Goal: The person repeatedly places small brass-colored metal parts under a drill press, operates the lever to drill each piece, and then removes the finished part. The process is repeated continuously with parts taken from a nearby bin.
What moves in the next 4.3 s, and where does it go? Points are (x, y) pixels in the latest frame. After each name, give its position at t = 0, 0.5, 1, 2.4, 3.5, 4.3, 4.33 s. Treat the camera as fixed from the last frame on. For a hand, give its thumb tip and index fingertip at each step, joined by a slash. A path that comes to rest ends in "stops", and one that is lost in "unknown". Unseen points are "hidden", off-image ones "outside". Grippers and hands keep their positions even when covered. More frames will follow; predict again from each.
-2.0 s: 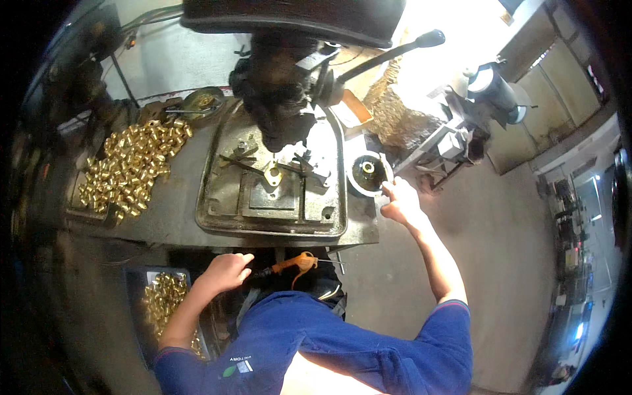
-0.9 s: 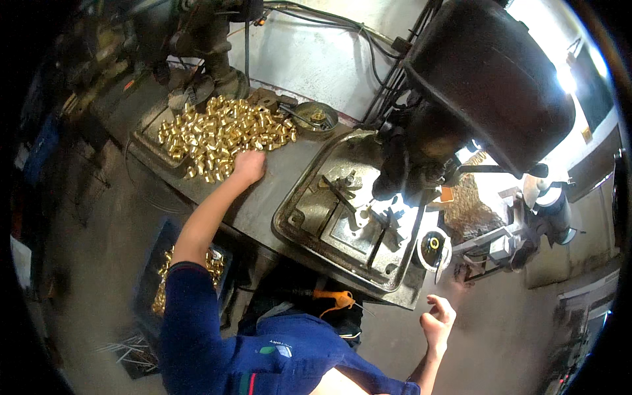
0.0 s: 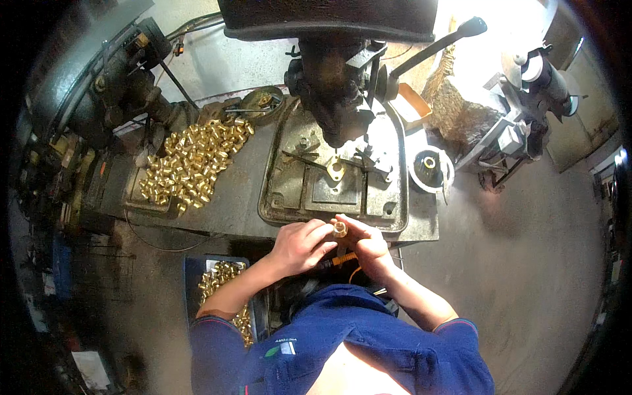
drill press feed lever: (434, 47) (434, 47) (434, 47) (424, 48) (355, 129) (386, 136) (388, 135)
small brass fitting: (340, 229) (333, 227) (332, 197) (343, 160) stops
left hand: (332, 245)/(334, 227) (331, 237)/(332, 224) (331, 205)/(330, 192) (343, 171)/(339, 158) (339, 183)/(339, 183) stops
right hand: (360, 244)/(338, 216) (357, 241)/(353, 202) (387, 251)/(374, 224) (490, 32)/(479, 6) (475, 202)/(474, 158) (450, 190)/(444, 196) (448, 190)/(442, 197)

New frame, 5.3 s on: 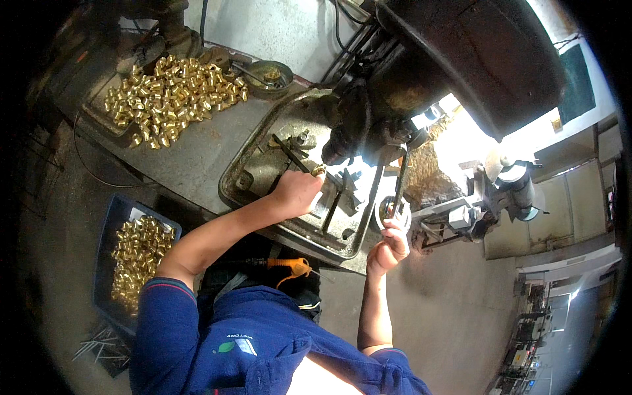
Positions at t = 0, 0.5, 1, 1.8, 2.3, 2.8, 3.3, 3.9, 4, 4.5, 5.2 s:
drill press feed lever: (401, 183) (406, 185) (416, 188) (442, 182) (469, 154) (461, 125) stops
small brass fitting: (318, 172) (318, 171) (318, 172) (319, 171) (326, 169) (203, 210) hidden hidden hidden hidden hidden
small brass fitting: hidden hidden hidden hidden hidden hidden hidden hidden hidden (200, 124) (293, 187)
left hand: (317, 196)/(311, 187) (317, 196)/(309, 188) (315, 197)/(307, 190) (306, 195)/(305, 192) (310, 188)/(308, 185) (202, 210)/(202, 207) (120, 269)/(117, 268) (187, 122)/(185, 118) (188, 122)/(185, 119) (199, 133)/(197, 119) (284, 192)/(287, 177)
right hand: (383, 242)/(384, 233) (392, 250)/(393, 236) (409, 247)/(408, 240) (434, 221)/(451, 229) (491, 159)/(500, 169) (496, 118)/(512, 107) (496, 114)/(512, 108) (497, 116)/(512, 104) (498, 119)/(513, 106) (480, 164)/(500, 147) (295, 242)/(310, 193)

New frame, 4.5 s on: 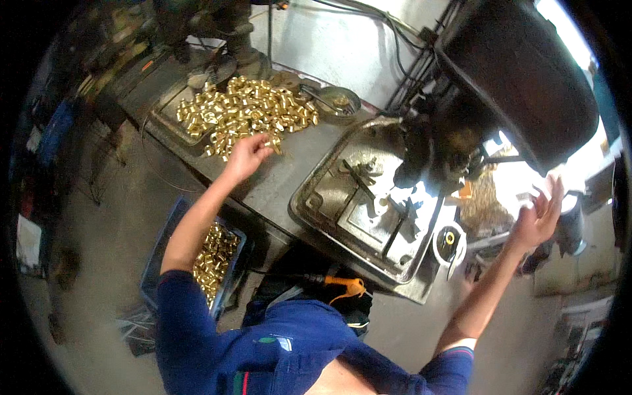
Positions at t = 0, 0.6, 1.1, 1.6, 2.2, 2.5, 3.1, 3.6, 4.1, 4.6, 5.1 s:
drill press feed lever: (511, 159) (511, 159) (511, 159) (511, 159) (511, 159) (511, 159) (511, 159) (511, 198) (490, 218) (476, 221) (466, 217)
small brass fitting: (273, 144) (359, 211) (368, 246) (373, 246) (376, 206) (382, 201) stops
left hand: (272, 152)/(270, 139) (349, 215)/(354, 201) (355, 252)/(368, 249) (366, 253)/(373, 245) (371, 214)/(372, 206) (385, 204)/(378, 198) (382, 206)/(379, 193) (367, 217)/(366, 218) (369, 219)/(368, 217) (368, 218)/(368, 215) (369, 218)/(371, 213)
right hand: (529, 196)/(547, 178) (354, 263)/(373, 218) (380, 268)/(371, 234) (381, 270)/(378, 230) (404, 276)/(408, 242) (426, 286)/(425, 257) (545, 198)/(550, 170) (546, 242)/(544, 214) (504, 266)/(498, 251) (475, 269)/(471, 264) (451, 272)/(452, 266)

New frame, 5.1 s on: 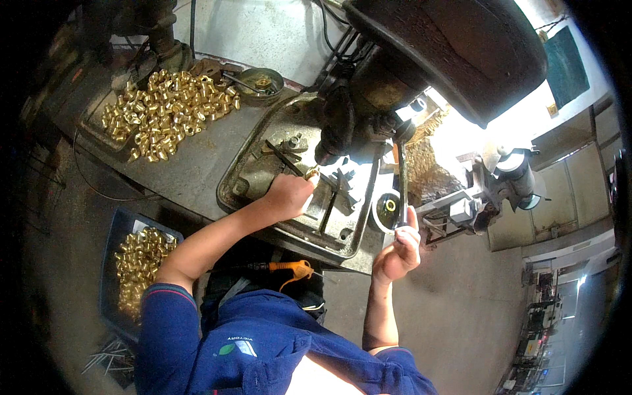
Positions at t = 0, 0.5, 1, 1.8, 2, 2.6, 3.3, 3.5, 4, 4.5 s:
drill press feed lever: (403, 183) (394, 183) (396, 181) (413, 183) (417, 184) (438, 171) (445, 116) (447, 116) (443, 115) (440, 113)
small brass fitting: (312, 174) (312, 173) (312, 173) (312, 174) (313, 174) (313, 175) (262, 196) (246, 202) hidden hidden
left hand: (301, 197)/(303, 192) (302, 199)/(304, 190) (299, 200)/(302, 189) (303, 200)/(302, 193) (302, 198)/(302, 191) (302, 197)/(302, 191) (306, 190)/(305, 184) (244, 201)/(243, 199) (132, 273)/(128, 274) (174, 154)/(172, 155)
right hand: (397, 241)/(396, 235) (377, 244)/(383, 227) (382, 250)/(384, 226) (408, 248)/(412, 229) (414, 237)/(417, 226) (435, 207)/(456, 211) (482, 104)/(498, 96) (484, 105)/(501, 92) (483, 104)/(498, 91) (478, 123)/(491, 105)

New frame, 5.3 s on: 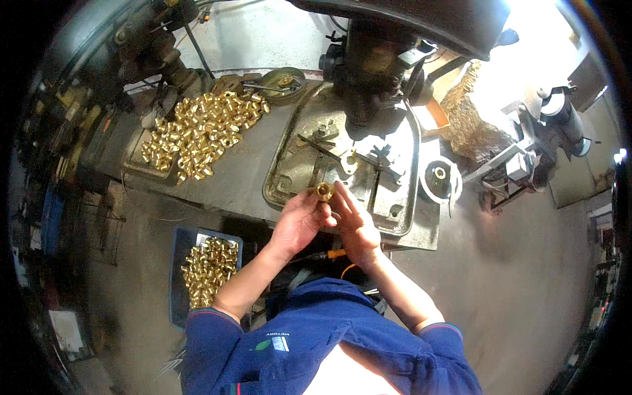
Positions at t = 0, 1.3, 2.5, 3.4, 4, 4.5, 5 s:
drill press feed lever: (456, 62) (456, 62) (479, 93) (447, 148) (438, 150) (431, 151) (431, 149)
small brass fitting: (323, 192) (351, 158) stops
left hand: (311, 196)/(326, 191) (355, 161)/(347, 159) (353, 177)/(344, 174) (348, 176)/(347, 170) stops
right hand: (362, 233)/(337, 184) (412, 226)/(409, 198) (531, 113)/(525, 83) (475, 206)/(465, 191) (442, 204)/(439, 203) (428, 211)/(427, 198) (436, 220)/(433, 195)

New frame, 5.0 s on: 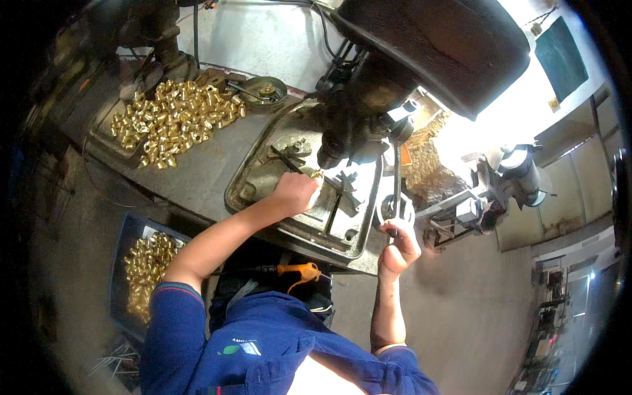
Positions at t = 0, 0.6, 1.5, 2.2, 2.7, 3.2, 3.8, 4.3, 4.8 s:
drill press feed lever: (397, 183) (408, 183) (435, 166) (444, 116) (439, 114) stops
small brass fitting: (317, 175) (317, 175) (320, 175) (283, 204) hidden hidden hidden hidden hidden
small brass fitting: hidden hidden hidden hidden hidden hidden (191, 158) (289, 225) (308, 189)
left hand: (308, 196)/(308, 190) (307, 196)/(307, 191) (313, 195)/(311, 190) (278, 202)/(277, 201) (136, 276)/(133, 274) (164, 148)/(161, 146) (192, 153)/(192, 154) (279, 216)/(291, 223) (310, 188)/(305, 187)
right hand: (391, 246)/(391, 224) (403, 242)/(407, 225) (435, 199)/(457, 198) (477, 101)/(493, 86) (449, 179)/(469, 150) (411, 250)/(406, 223) (372, 262)/(367, 239) (311, 254)/(307, 212) (352, 270)/(354, 246)

